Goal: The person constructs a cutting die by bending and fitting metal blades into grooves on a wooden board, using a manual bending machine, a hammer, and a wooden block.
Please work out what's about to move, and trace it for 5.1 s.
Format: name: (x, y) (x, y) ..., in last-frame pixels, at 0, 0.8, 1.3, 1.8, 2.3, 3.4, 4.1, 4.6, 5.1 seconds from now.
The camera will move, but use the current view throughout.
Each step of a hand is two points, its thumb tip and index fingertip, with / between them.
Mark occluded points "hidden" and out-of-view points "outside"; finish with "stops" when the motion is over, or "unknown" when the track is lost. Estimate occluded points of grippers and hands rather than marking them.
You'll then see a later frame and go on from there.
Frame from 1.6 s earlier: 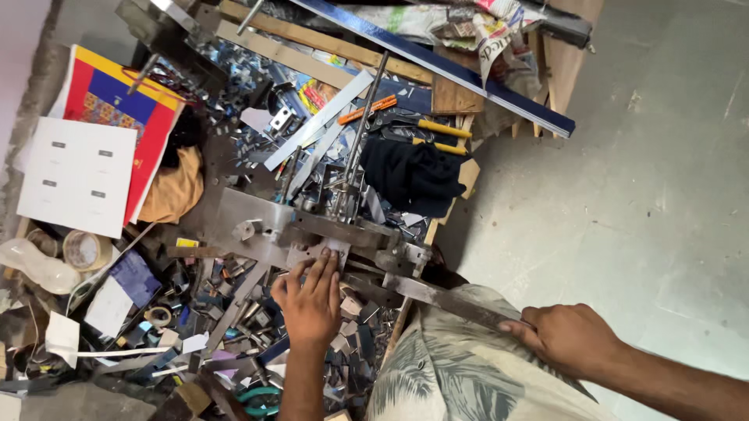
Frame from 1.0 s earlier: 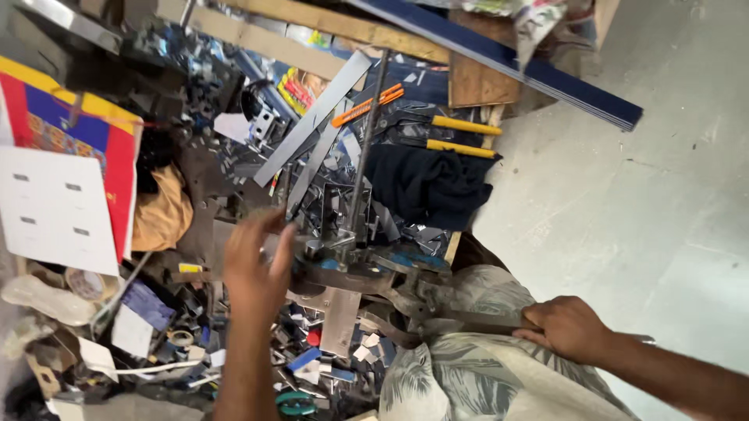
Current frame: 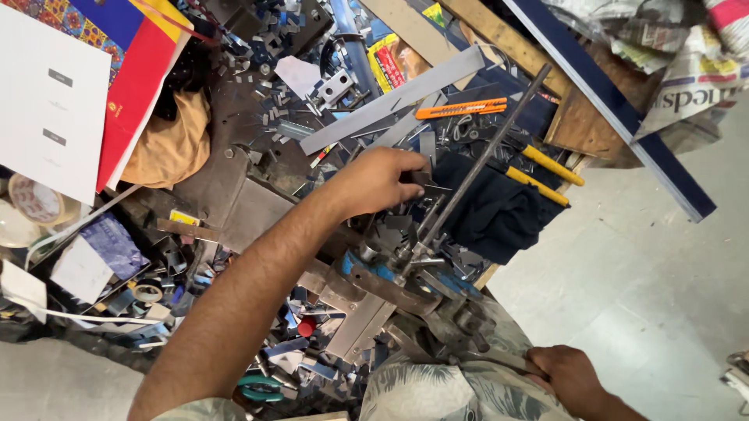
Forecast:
small grey metal blade pieces: (421, 181) (402, 116) (413, 160) (402, 184) (387, 217) outside outside outside outside
long steel machine lever: (501, 354) (503, 346) (502, 356) (505, 347) (478, 360) stops
left hand: (419, 194)/(420, 178) (399, 128)/(411, 107) (409, 210)/(410, 173) (401, 208)/(411, 184) (379, 219)/(377, 210) outside outside outside outside
right hand: (525, 378)/(528, 360) (522, 358)/(527, 351) (526, 366)/(528, 353) (532, 362)/(532, 353) (516, 344)/(528, 329) outside outside outside outside

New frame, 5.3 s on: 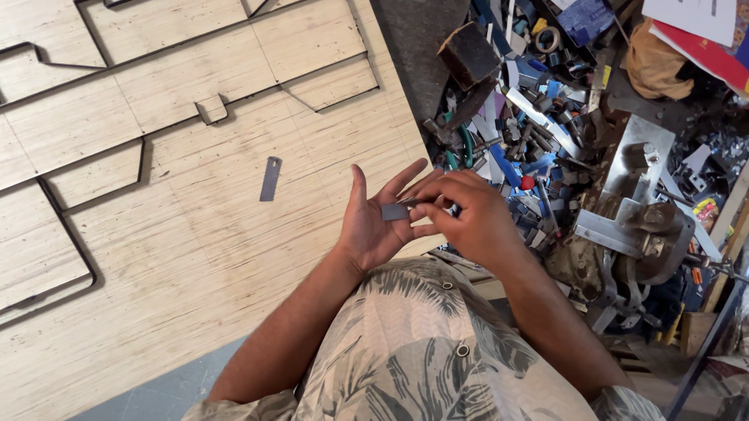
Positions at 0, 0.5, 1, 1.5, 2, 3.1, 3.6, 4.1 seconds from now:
small grey metal blade pieces: (397, 210) (393, 218) (403, 222) (420, 232) (542, 231) hidden outside outside
left hand: (350, 167)/(425, 163) (345, 169)/(423, 167) (380, 198)/(421, 199) (410, 227)/(436, 213) (532, 224)/(540, 217) (717, 127)/(712, 125) outside outside/(746, 119)
right hand: (424, 208)/(424, 195) (395, 238)/(396, 202) (402, 233)/(404, 209) (422, 245)/(423, 222) (549, 243)/(561, 224) outside outside outside

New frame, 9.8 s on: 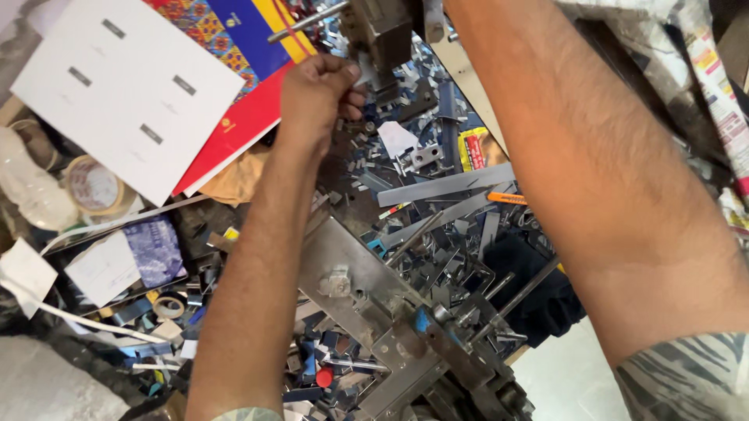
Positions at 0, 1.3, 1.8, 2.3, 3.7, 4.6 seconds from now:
small grey metal blade pieces: (364, 75) (312, 196) (313, 199) (306, 199) outside outside
left hand: (354, 65)/(357, 70) (307, 213)/(292, 193) (309, 205)/(295, 198) (299, 205)/(294, 196) outside outside

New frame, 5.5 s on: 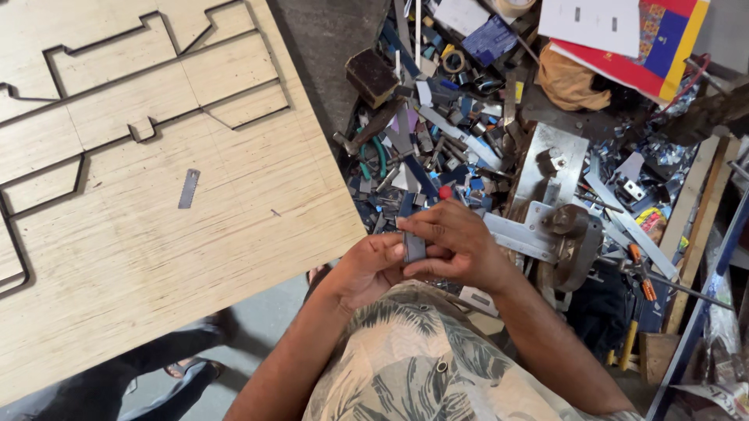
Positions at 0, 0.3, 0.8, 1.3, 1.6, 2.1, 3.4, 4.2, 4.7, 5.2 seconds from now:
small grey metal blade pieces: (414, 246) (381, 227) (341, 240) (335, 240) (296, 221) (351, 255) (482, 355) (292, 291) (139, 209) (167, 172)
hammer with dark handle: (371, 127) (371, 127) (371, 127) (371, 127) (371, 127) (452, 217) (479, 396) (380, 277) (292, 233) (292, 233)
left hand: (397, 245)/(427, 249) (361, 220)/(384, 219) (329, 229)/(343, 237) (321, 236)/(322, 241) (279, 218)/(284, 222) (338, 261)/(341, 265) (488, 362)/(482, 363) (287, 301)/(278, 298) (126, 204)/(122, 207) (147, 171)/(138, 163)
right hand: (409, 278)/(403, 223) (369, 244)/(362, 202) (318, 245)/(330, 209) (318, 242)/(323, 212) (356, 159)/(342, 134) (441, 224)/(452, 216) outside (369, 305)/(384, 288) (288, 178)/(305, 158) (370, 89)/(403, 56)

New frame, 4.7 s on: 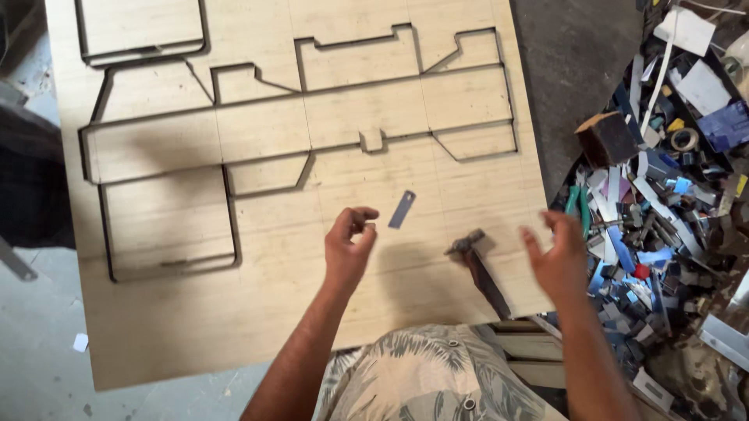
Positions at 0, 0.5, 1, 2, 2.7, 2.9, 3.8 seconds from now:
small grey metal blade pieces: (360, 222) (373, 183) (378, 177) (381, 185) stops
dark wooden block: (606, 139) (607, 133) (607, 135) (602, 137) (599, 139) (609, 130) (412, 104)
left hand: (372, 222)/(365, 224) (373, 184)/(366, 174) (365, 172)/(358, 181) (372, 142)/(368, 132) (370, 135)/(370, 132) (365, 137)/(372, 130) (360, 140)/(356, 121)
right hand: (521, 231)/(543, 215) (582, 144)/(637, 122) (586, 154)/(638, 128) (580, 155)/(632, 129) (582, 155)/(626, 130) (586, 145)/(618, 123) (404, 132)/(413, 88)

